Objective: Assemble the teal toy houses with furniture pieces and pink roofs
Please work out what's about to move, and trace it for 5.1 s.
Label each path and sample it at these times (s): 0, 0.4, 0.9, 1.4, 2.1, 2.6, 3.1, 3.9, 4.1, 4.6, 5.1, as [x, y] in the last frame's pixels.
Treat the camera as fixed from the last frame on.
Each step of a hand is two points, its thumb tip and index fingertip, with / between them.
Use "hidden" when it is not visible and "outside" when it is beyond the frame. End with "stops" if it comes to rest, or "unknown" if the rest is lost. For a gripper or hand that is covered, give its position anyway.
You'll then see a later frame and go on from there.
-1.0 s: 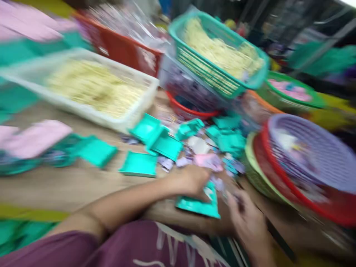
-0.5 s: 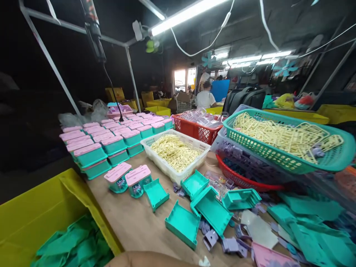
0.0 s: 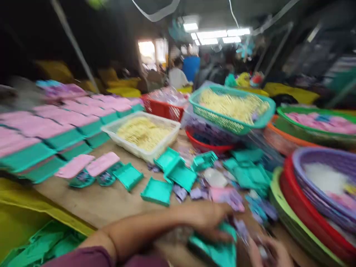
teal toy house body: [217, 245] [215, 248] [214, 251] [216, 252] [216, 257] [214, 249] [218, 243] [209, 220] [201, 234] stops
teal plastic wall panel: [181, 176] [181, 176] [181, 176] [181, 176] [181, 176] [181, 176] [181, 176] [181, 176] [181, 176] [187, 186] [183, 184]
small teal toy house shell: [204, 161] [204, 161] [204, 161] [204, 161] [204, 161] [204, 161] [204, 161] [204, 161] [204, 161] [221, 173] [229, 175]
small metal hand tool: [256, 246] [252, 243] [249, 249] [243, 250] [244, 244] hidden hidden hidden hidden hidden hidden
left hand: [232, 243]/[234, 220] [230, 233]/[223, 233] [234, 260]/[234, 246] [232, 243]/[224, 242] [232, 249]/[227, 243] unknown
right hand: [241, 216]/[244, 212] [247, 239]/[240, 231] [244, 241]/[236, 227] [248, 240]/[238, 233] [242, 240]/[234, 231] [235, 252]/[226, 219] outside/[224, 224] [212, 218]/[206, 204] [206, 186]/[204, 170] [214, 183]/[222, 182] [200, 174]/[196, 170]

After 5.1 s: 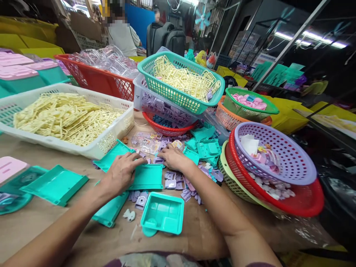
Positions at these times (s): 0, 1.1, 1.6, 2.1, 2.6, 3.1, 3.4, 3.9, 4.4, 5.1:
teal toy house body: [163, 214] [163, 214] [163, 214] [163, 214] [163, 214] [163, 214] [163, 214] [163, 214] [169, 240] [177, 237]
teal plastic wall panel: [110, 208] [110, 208] [110, 208] [110, 208] [117, 185] [127, 190] [129, 192] [131, 192] [125, 185] [125, 185]
teal plastic wall panel: [145, 177] hidden hidden hidden [155, 180] stops
teal plastic box piece: hidden [125, 166] [148, 159] [150, 159] [145, 159] stops
left hand: [133, 166]/[147, 163] [121, 164]/[133, 154] [148, 156]/[155, 150] [150, 152]/[153, 149] [155, 227]/[169, 190] [128, 179]/[130, 165] [138, 170]/[140, 164] [132, 179]/[135, 169] [153, 262]/[158, 232] [167, 233]/[165, 225]
right hand: [164, 161]/[160, 158] [156, 169]/[151, 169] unknown

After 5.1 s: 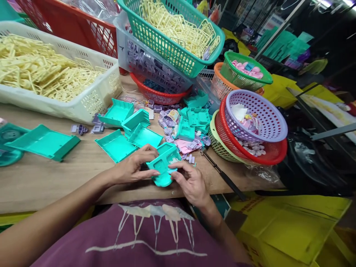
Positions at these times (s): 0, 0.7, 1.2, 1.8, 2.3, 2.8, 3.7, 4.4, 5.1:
left hand: [158, 175]/[157, 172] [159, 183]/[160, 176] unknown
right hand: [173, 172]/[169, 167] [180, 169]/[175, 165] [169, 173]/[167, 157] [172, 173]/[173, 174] [164, 175]/[167, 177] [165, 171]/[169, 177] [165, 172]/[168, 179] [161, 172]/[162, 171] [167, 172]/[162, 168]

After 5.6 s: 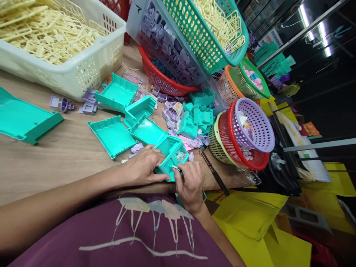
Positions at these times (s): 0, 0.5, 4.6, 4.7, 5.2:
small purple furniture piece: hidden hidden [195, 168] [195, 168] [204, 168]
left hand: [170, 177]/[157, 173] [170, 178]/[160, 173] [170, 178]/[163, 174] [170, 178]/[163, 174] [174, 178]/[166, 175]
right hand: [174, 169]/[175, 170] [173, 167]/[174, 170] [201, 162]/[197, 157] [203, 163]/[198, 156] [200, 171]/[201, 164]

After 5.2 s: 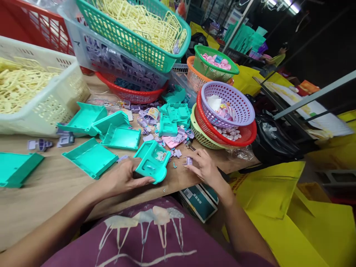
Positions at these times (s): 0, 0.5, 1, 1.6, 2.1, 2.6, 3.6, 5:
teal toy house body: [153, 161] [152, 158] [155, 162] [159, 165] [162, 164] [158, 161] [145, 147] [146, 158]
small purple furniture piece: [189, 161] [164, 171] [164, 180] [166, 181] [165, 185] [159, 183] [184, 160] [184, 160]
left hand: [153, 180]/[148, 179] [156, 177]/[154, 175] [158, 183]/[153, 181] [161, 184]/[155, 183] [166, 187]/[158, 183] [159, 185]/[156, 178] [148, 168]/[142, 166] [140, 176]/[141, 173]
right hand: [185, 165]/[184, 158] [161, 175]/[163, 165] [164, 184]/[160, 174] [161, 190]/[165, 174] [164, 187]/[165, 181] [163, 185]/[160, 172] [146, 167]/[153, 166] [146, 124]/[144, 123]

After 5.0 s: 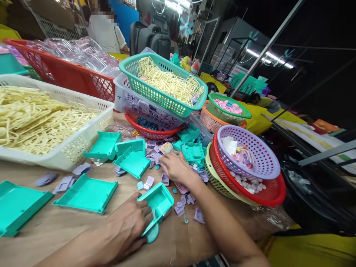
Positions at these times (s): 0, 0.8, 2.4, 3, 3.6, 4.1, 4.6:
teal toy house body: [156, 208] [157, 201] hidden [151, 194] stops
right hand: [161, 164]/[158, 162] [160, 147]/[162, 146] [164, 201]/[164, 196] [154, 205]/[154, 204] [153, 211]/[150, 214] [188, 217]/[192, 199] [205, 221]/[201, 216]

